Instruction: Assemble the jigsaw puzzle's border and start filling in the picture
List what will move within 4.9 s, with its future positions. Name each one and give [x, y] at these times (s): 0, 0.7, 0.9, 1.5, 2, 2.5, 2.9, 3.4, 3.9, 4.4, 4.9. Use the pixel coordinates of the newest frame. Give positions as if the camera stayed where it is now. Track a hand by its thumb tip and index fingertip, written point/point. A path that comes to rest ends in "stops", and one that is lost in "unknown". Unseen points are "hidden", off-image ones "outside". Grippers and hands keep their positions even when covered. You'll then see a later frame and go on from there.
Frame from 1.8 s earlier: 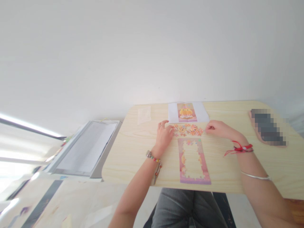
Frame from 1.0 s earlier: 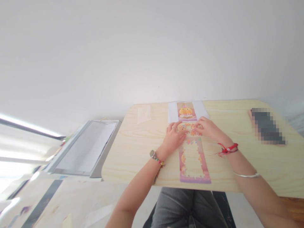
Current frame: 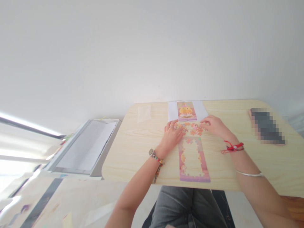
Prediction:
small bluish jigsaw piece: hidden hidden hidden hidden hidden hidden [185, 124] [194, 139] [194, 141] stops
left hand: [184, 134]/[184, 130] [181, 133]/[183, 130] [180, 132]/[181, 129] [178, 132]/[180, 128] [177, 130]/[178, 127] [177, 130]/[179, 128] [178, 131]/[179, 128] [188, 142]/[190, 141] [190, 145]/[192, 144] [190, 145]/[193, 144] [183, 136]/[186, 132]
right hand: [201, 125]/[201, 126] [195, 129]/[198, 131] [197, 128]/[198, 131] [205, 126]/[206, 128] [183, 127]/[181, 127] [183, 127]/[182, 127] [184, 128]/[186, 127] [193, 144]/[194, 143] [193, 144]/[194, 142] [197, 144]/[196, 149] [201, 138]/[196, 139]

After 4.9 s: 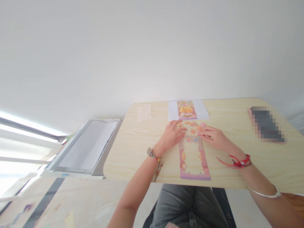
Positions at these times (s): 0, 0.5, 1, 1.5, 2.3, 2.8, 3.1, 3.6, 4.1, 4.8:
left hand: [183, 135]/[187, 131] [171, 127]/[173, 125] [170, 127]/[172, 125] [170, 127]/[172, 125] [170, 127]/[172, 126] [171, 127]/[172, 126] [170, 127]/[172, 125] [171, 128]/[173, 127] [170, 128]/[171, 128] [170, 128]/[170, 128]
right hand: [201, 136]/[196, 138] [207, 128]/[204, 129] [202, 126]/[202, 126] [202, 129]/[202, 129] [208, 126]/[207, 129] [207, 126]/[206, 129] [208, 127]/[206, 129] [210, 126]/[206, 127] [210, 127]/[206, 127] [189, 130]/[187, 131]

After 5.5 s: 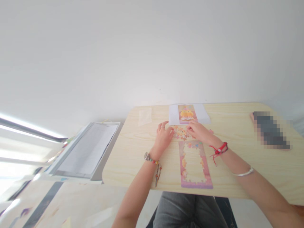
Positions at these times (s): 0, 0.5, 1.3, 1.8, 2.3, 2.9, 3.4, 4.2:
right hand: [188, 129]/[190, 134] [199, 131]/[195, 128] [200, 138]/[197, 138] [199, 137]/[196, 136] [195, 131]/[195, 130] [199, 132]/[199, 135] [193, 135]/[190, 135] [207, 130]/[205, 131]

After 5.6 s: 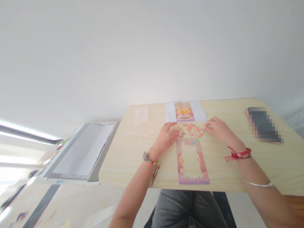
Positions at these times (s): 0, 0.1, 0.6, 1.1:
left hand: [176, 134]/[179, 133] [176, 134]/[179, 133] [177, 134]/[180, 133] [183, 135]/[186, 135]
right hand: [205, 128]/[205, 129] [203, 131]/[203, 133] [204, 133]/[200, 131] [191, 134]/[193, 133]

